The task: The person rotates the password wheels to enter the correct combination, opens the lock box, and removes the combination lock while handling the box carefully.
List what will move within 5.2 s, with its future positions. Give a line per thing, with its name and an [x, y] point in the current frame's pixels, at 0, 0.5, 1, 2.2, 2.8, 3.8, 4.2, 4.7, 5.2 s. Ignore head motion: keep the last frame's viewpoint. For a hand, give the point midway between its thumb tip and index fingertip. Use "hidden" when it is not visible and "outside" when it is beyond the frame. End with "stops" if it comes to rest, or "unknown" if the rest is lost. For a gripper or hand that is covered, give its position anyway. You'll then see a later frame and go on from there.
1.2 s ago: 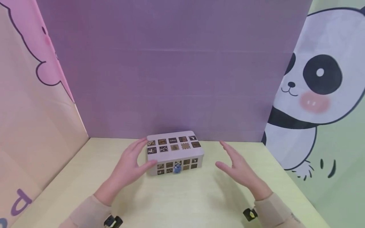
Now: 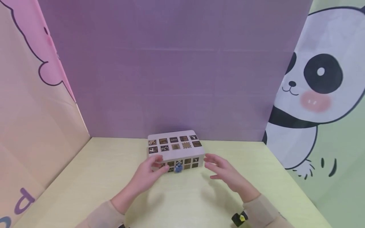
left hand: [167, 161] [170, 167] [172, 169] [176, 172] stops
right hand: [207, 159] [200, 164] [193, 166] [184, 171] [183, 172] [184, 172] [184, 172] [187, 169] [186, 166]

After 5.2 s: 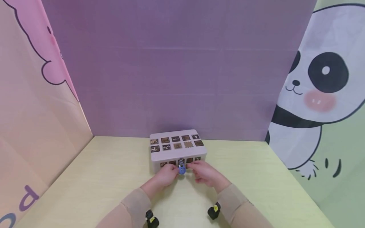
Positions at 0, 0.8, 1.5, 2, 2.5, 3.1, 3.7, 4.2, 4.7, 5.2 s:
right hand: [187, 166] [183, 168] [183, 170] [182, 171] [181, 172] [181, 172] [181, 171] [181, 172] [181, 172] [185, 167]

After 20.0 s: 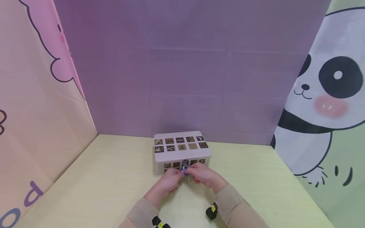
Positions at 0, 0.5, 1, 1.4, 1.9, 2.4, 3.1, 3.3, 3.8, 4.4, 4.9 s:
right hand: [185, 173] [185, 173] [188, 167] [190, 165] [190, 166] [186, 172] stops

